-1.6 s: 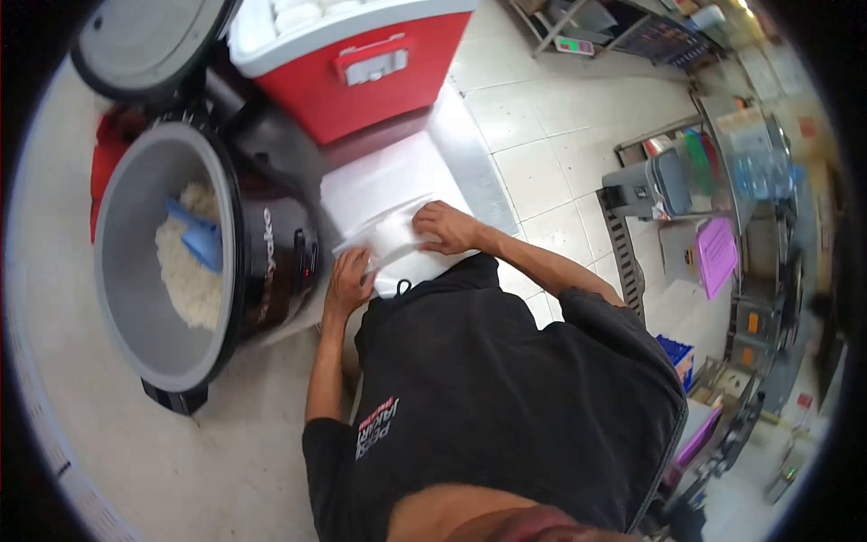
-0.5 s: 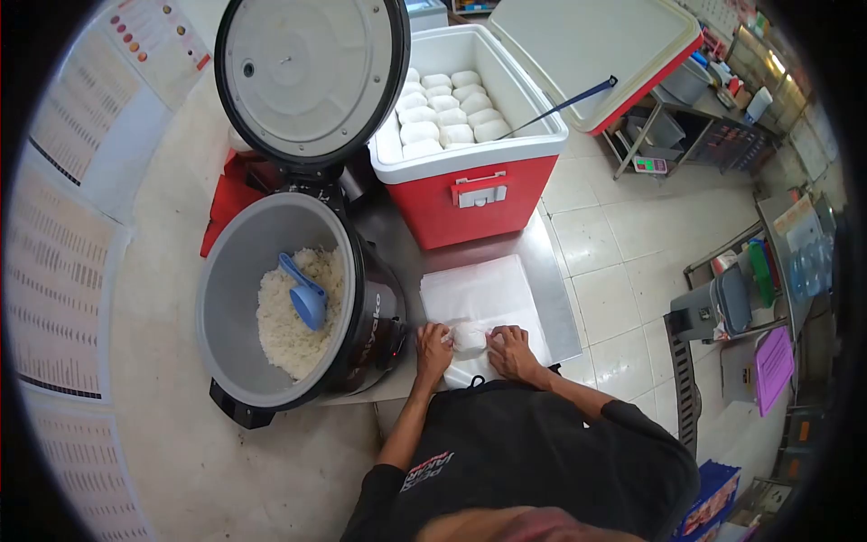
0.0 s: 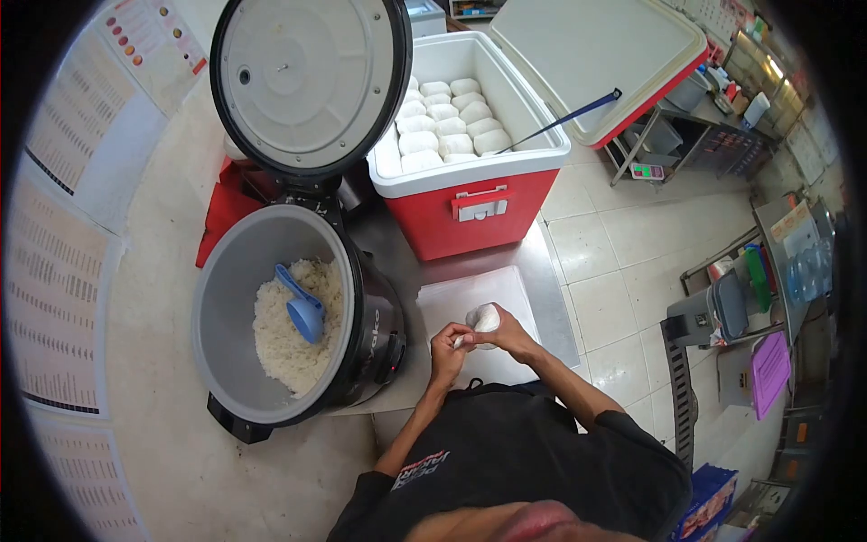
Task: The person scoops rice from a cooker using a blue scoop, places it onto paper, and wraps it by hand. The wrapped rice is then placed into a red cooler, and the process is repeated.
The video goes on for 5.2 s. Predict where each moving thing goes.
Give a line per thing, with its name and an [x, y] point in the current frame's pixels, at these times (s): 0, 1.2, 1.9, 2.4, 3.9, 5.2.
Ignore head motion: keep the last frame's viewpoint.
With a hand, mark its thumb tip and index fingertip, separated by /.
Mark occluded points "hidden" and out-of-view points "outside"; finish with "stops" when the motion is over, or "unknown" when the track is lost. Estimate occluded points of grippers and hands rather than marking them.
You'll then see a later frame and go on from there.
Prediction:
blue plastic rice scoop: [303, 312] [303, 312] [303, 312] [307, 312] [297, 334] [305, 339]
paper-wrapped rice portion: [484, 321] [455, 158] hidden hidden hidden hidden
left hand: [475, 335]/[471, 329] [435, 352]/[430, 348] [409, 390]/[402, 388] [264, 425]/[252, 419] [270, 425]/[264, 421] [268, 427]/[261, 421]
right hand: [466, 334]/[476, 313] [443, 155]/[448, 149] [330, 231]/[328, 234] [295, 287]/[282, 294] [289, 341]/[296, 333] [286, 361]/[288, 367]

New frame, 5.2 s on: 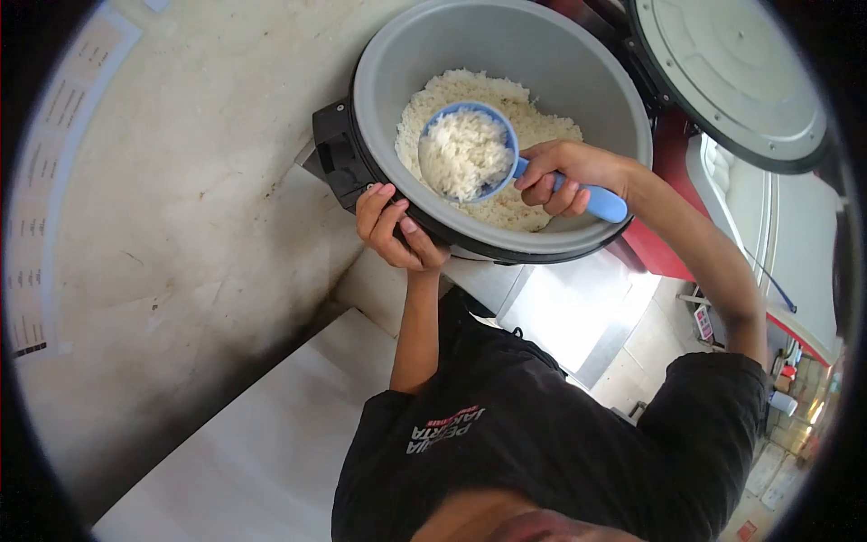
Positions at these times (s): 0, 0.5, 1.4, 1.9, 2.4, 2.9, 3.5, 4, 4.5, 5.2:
blue plastic rice scoop: [488, 159] [606, 284] [596, 277] [488, 122] [508, 137] stops
paper-wrapped rice portion: [465, 153] [622, 277] [560, 298] [560, 298] [563, 298] [560, 298] [556, 309] [561, 312] [556, 322] [557, 313]
left hand: [409, 217]/[402, 199] [507, 278]/[508, 275] [516, 328]/[540, 310] [519, 314]/[540, 308] [531, 295]/[542, 295] [528, 307]/[540, 306] [555, 280]/[549, 277] [572, 305]/[581, 296] [541, 326]/[560, 322] [539, 311]/[549, 305]
right hand: [525, 179]/[503, 181] [634, 305]/[620, 309] [614, 313]/[633, 299] [632, 171]/[643, 146] [568, 349]/[579, 333] [582, 349]/[580, 342] [591, 327]/[589, 338] [589, 294]/[599, 283] [582, 333]/[577, 328] [575, 340]/[574, 333]

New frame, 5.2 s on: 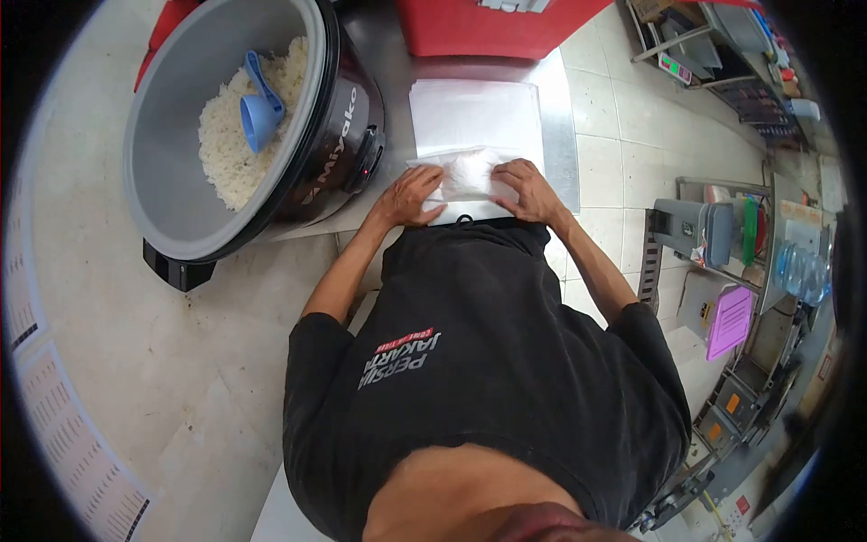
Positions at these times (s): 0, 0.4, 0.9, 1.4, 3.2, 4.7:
paper-wrapped rice portion: [469, 175] [467, 167] [466, 164] [466, 168] outside hidden
left hand: [440, 191]/[444, 179] [440, 173]/[441, 167] [446, 166]/[442, 153] [448, 164]/[440, 155] [463, 29]/outside [168, 280]/[165, 270]
right hand: [506, 185]/[498, 179] [501, 174]/[496, 164] [489, 164]/[494, 146] [491, 194]/[494, 160] unknown

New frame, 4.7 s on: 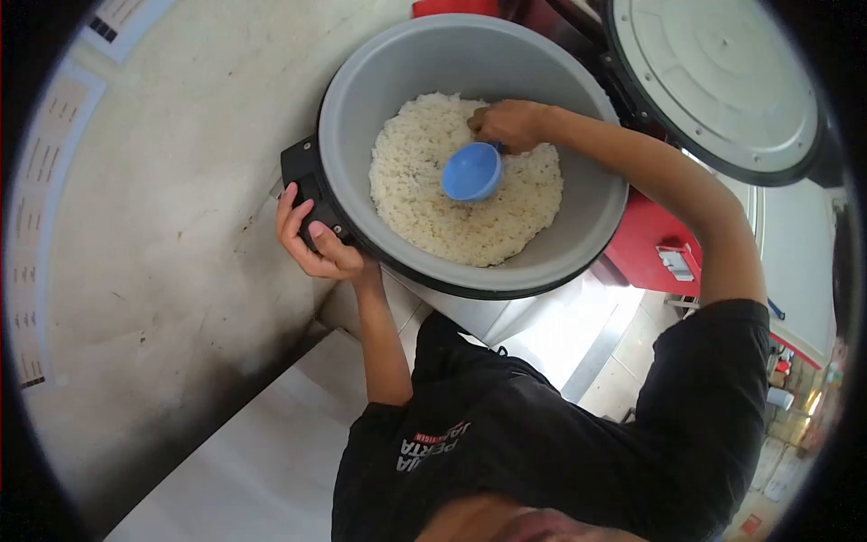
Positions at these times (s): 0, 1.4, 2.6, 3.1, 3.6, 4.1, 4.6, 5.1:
blue plastic rice scoop: [473, 169] [428, 141] [400, 179] [482, 166] [590, 325] [542, 313] [546, 184] [452, 207]
paper-wrapped rice portion: hidden hidden hidden [459, 178] [602, 317] [589, 320] [576, 323] [563, 325]
left hand: [313, 218]/[309, 200] [315, 218]/[309, 201] [312, 219]/[308, 199] [314, 220]/[308, 199] [550, 339]/[558, 333] [528, 303]/[525, 292] [514, 322]/[510, 303] [518, 332]/[538, 321]
right hand: [507, 148]/[489, 140] [474, 152]/[457, 130] [439, 198]/[440, 202] [555, 199]/[514, 179] [604, 360]/[597, 344] [562, 355]/[571, 331] [633, 318]/[666, 291] [553, 361]/[572, 339]

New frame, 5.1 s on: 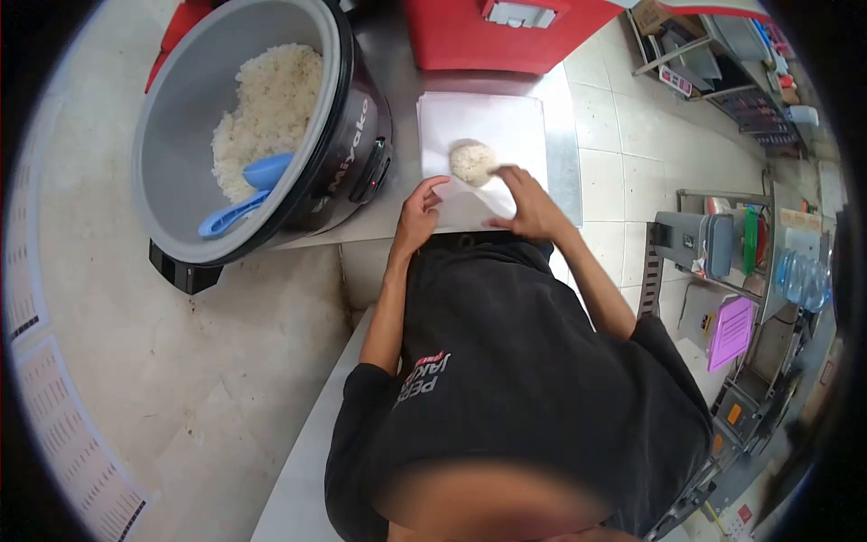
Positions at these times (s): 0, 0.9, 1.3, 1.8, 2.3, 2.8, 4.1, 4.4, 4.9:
paper-wrapped rice portion: [474, 165] [480, 178] [478, 178] [483, 180] [476, 181] [474, 181] [472, 171] [473, 170] [498, 151]
left hand: [441, 205]/[449, 181] [433, 155]/[427, 171] [439, 166]/[433, 167] [479, 196]/[487, 174] [441, 184]/[449, 179] [445, 195]/[452, 183] [453, 170]/[453, 163] [458, 159]/[452, 152] [487, 145]/[481, 143]
right hand: [491, 207]/[492, 172] [525, 161]/[524, 162] [512, 164]/[519, 156] [497, 142]/[492, 131] [514, 185]/[505, 183] [504, 197]/[500, 188] [488, 198]/[494, 170] [479, 197]/[491, 167] [487, 137]/[483, 139]

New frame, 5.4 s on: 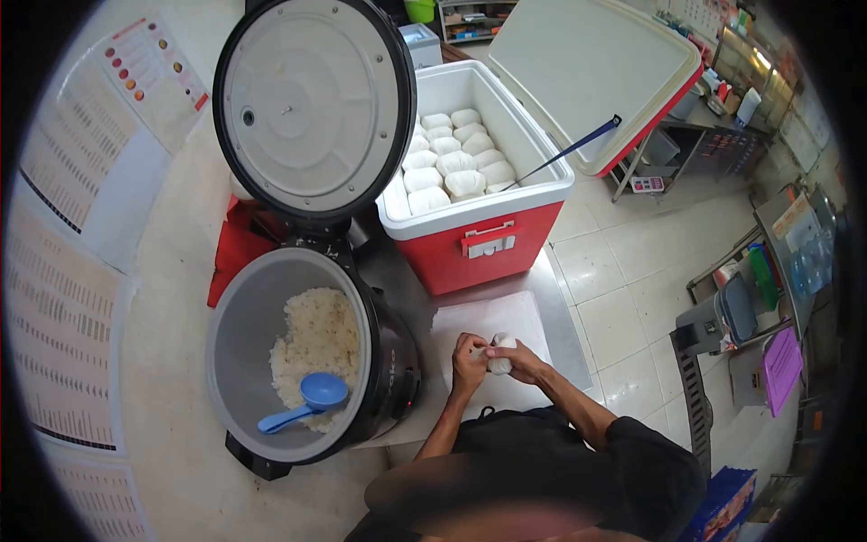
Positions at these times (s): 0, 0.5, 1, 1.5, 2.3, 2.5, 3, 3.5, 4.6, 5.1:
blue plastic rice scoop: [316, 396] [316, 396] [316, 396] [316, 396] [316, 396] [314, 400] [318, 385] [301, 363] [329, 380] [317, 413]
paper-wrapped rice portion: [500, 354] [497, 357] [439, 125] hidden hidden hidden hidden hidden hidden hidden
left hand: [495, 342]/[487, 341] [497, 347]/[502, 326] [453, 370]/[453, 364] [451, 372]/[450, 370] [337, 482]/[328, 476] [248, 464]/[245, 461] [256, 462]/[251, 459] stops
right hand: [487, 347]/[486, 345] [506, 323]/[476, 334] [424, 97]/[432, 103] [432, 156]/[434, 145] [314, 323]/[314, 320] [284, 398]/[280, 405] [287, 377]/[283, 387] [290, 338]/[282, 336] [326, 370]/[333, 362] [314, 412]/[322, 400]

